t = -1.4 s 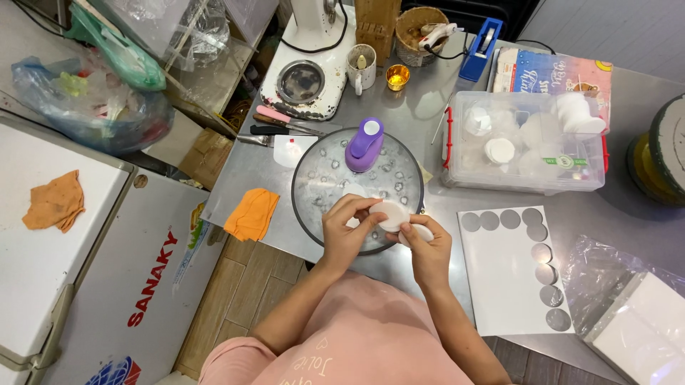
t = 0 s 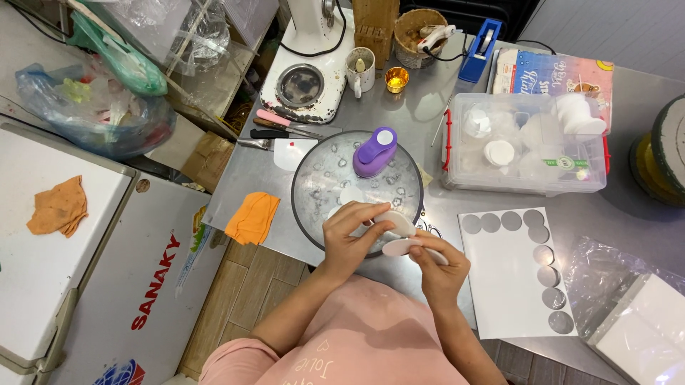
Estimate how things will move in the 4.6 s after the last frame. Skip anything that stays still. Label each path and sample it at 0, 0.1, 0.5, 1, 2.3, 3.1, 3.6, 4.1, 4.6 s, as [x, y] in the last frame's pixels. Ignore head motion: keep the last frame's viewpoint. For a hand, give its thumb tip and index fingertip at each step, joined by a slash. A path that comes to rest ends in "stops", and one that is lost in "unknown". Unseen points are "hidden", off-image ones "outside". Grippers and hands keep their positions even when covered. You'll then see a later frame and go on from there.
stack of white paper discs: [395, 222] [401, 220] [430, 209] [512, 150] [500, 153] stops
stack of white paper discs: [412, 249] [414, 246] [438, 240] [476, 251] [381, 225] [407, 246] [378, 223] [397, 236] [392, 235]
white paper disc: hidden [352, 194] [352, 194] [352, 194] [352, 194] [350, 197] [373, 204] hidden hidden
left hand: [392, 225]/[386, 205] [398, 226]/[393, 202] [417, 202]/[424, 185] [513, 143]/[513, 135] [377, 219]/[374, 211] [356, 205]/[350, 175] [374, 220]/[368, 189] [347, 227]/[330, 208] [345, 227]/[334, 208]
right hand: [413, 246]/[414, 238] [417, 244]/[417, 236] [438, 237]/[438, 231] [475, 252]/[472, 247] [406, 203]/[372, 200] [415, 232]/[403, 228] [405, 203]/[370, 202] [416, 220]/[394, 215] [406, 220]/[387, 215]

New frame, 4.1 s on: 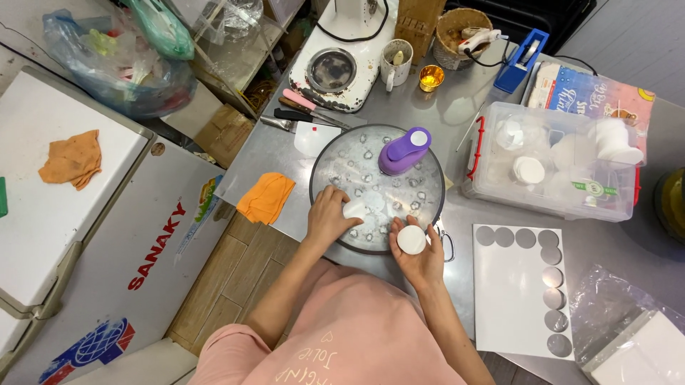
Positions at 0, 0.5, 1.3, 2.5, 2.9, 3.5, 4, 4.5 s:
white sheet with punched holes: [521, 290] [521, 290] [521, 290] [521, 290] [521, 290] [521, 290] [521, 290] [507, 302]
stack of white paper discs: [411, 240] [406, 238] [425, 246] [646, 149] [623, 152] stops
left hand: [360, 222]/[346, 201] [358, 222]/[350, 202] [420, 245]/[440, 228] [433, 212]/[439, 193] [430, 217]/[438, 199] [424, 223]/[433, 204] [456, 299]/[466, 290] [438, 320]/[470, 309]
right hand: [432, 226]/[410, 217] [422, 224]/[402, 216] [449, 223]/[413, 214] [636, 173]/[644, 149] [621, 186]/[649, 152] [596, 163]/[617, 152] [534, 356]/[542, 362] [491, 342]/[481, 336]

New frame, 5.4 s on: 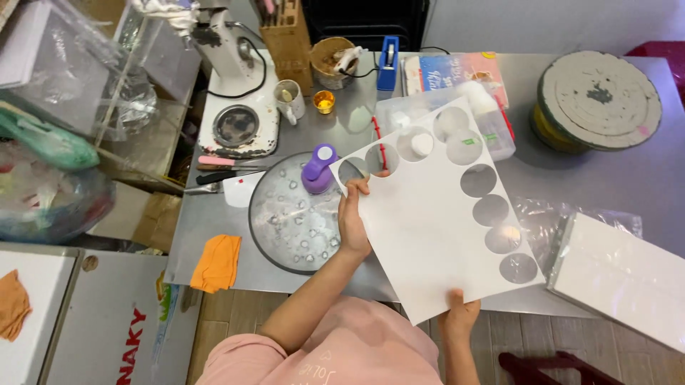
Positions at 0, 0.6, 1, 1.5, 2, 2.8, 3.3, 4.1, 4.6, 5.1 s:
purple circle paper punch: [319, 169] [321, 162] [321, 195] [303, 218] [309, 212] stops
white sheet with punched holes: [439, 209] [450, 221] [406, 207] [391, 206] [381, 203] [352, 206] [360, 210] stops
left hand: [349, 184]/[365, 193] [339, 165]/[313, 144] [318, 199]/[313, 174] [309, 197]/[293, 199] [297, 198]/[289, 212] [302, 181]/[290, 182] [292, 186]/[285, 176] [291, 189]/[286, 179] [288, 190]/[284, 182] [288, 194]/[284, 185]
right hand: [453, 285]/[455, 274] [440, 274]/[454, 264] [409, 254]/[415, 248] [399, 252]/[402, 248] [391, 250]/[394, 249] [366, 254]/[369, 248] [378, 264]/[381, 260] [383, 271]/[389, 260] stops

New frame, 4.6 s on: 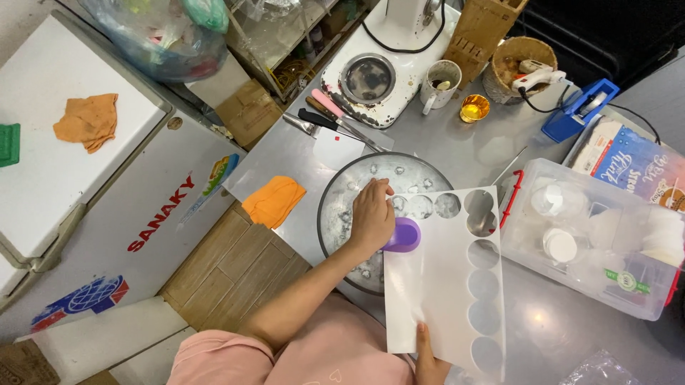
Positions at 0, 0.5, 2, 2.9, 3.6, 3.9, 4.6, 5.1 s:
white sheet with punched holes: [441, 278] [442, 279] [437, 253] [438, 237] [437, 220] [436, 224] [439, 226] [444, 225]
left hand: [388, 202]/[390, 191] [385, 204]/[388, 193] [401, 197]/[390, 172] [396, 192]/[389, 168] [397, 193]/[394, 184] [395, 195]/[393, 186] [394, 193]/[396, 187] [403, 196]/[400, 188]
right hand: [421, 326]/[436, 317] [423, 327]/[433, 318] [411, 298]/[419, 290] [413, 283]/[421, 276] [411, 264]/[417, 262] [410, 268]/[420, 260] [419, 276]/[408, 281] [419, 275]/[407, 278]

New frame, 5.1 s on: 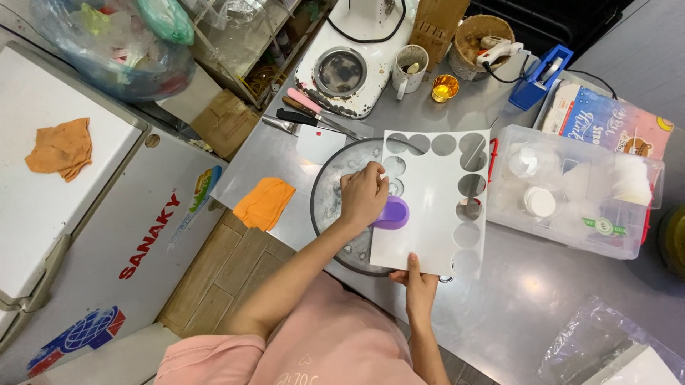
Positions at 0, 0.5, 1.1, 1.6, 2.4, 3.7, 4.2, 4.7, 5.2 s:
purple circle paper punch: [386, 213] [386, 214] [386, 212] [385, 212] [387, 212] [375, 197] stops
white sheet with punched holes: [430, 203] [427, 185] [426, 175] [423, 175] [428, 190] [420, 197] [426, 195] [427, 195] [411, 173]
left hand: [386, 180]/[383, 173] [386, 175]/[381, 171] [387, 173]/[380, 171] [386, 173]/[378, 172] [383, 177]/[382, 171] [390, 207]/[355, 165] [389, 200]/[367, 180] [387, 204]/[370, 182] [386, 195]/[366, 168]
right hand: [413, 254]/[402, 260] [411, 238]/[399, 248] [411, 229]/[401, 237] [411, 229]/[402, 237] [445, 232]/[442, 243] [406, 230]/[411, 246] [409, 237]/[416, 256] [408, 235]/[416, 254] [393, 207]/[397, 220]

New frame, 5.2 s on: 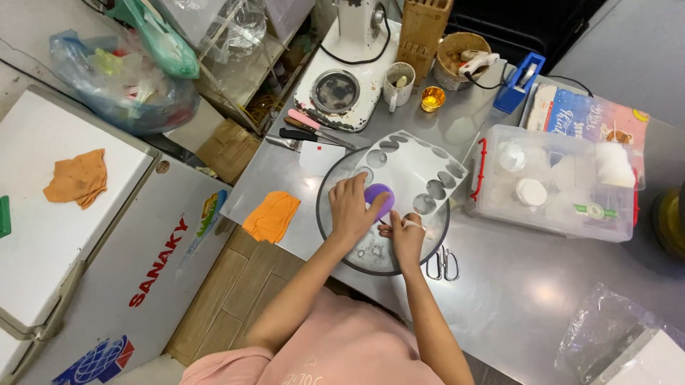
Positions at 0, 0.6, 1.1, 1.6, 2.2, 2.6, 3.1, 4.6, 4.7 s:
white sheet with punched holes: [408, 176] [407, 181] [408, 184] [420, 183] [421, 178] [409, 171] [408, 169] [400, 163] [401, 163]
left hand: [386, 196]/[365, 173] [377, 207]/[351, 177] [377, 205]/[355, 174] [383, 180]/[380, 159] [389, 178]/[379, 166] [388, 176]/[373, 170] [389, 178]/[372, 171] [385, 179]/[370, 181] [387, 178]/[370, 182]
right hand: [394, 210]/[399, 222] [389, 220]/[385, 233] [386, 223]/[376, 238] [383, 224]/[373, 238] [384, 230]/[377, 238] [373, 221]/[370, 231] [382, 219]/[376, 233] [376, 216]/[377, 232] [375, 218]/[376, 233]

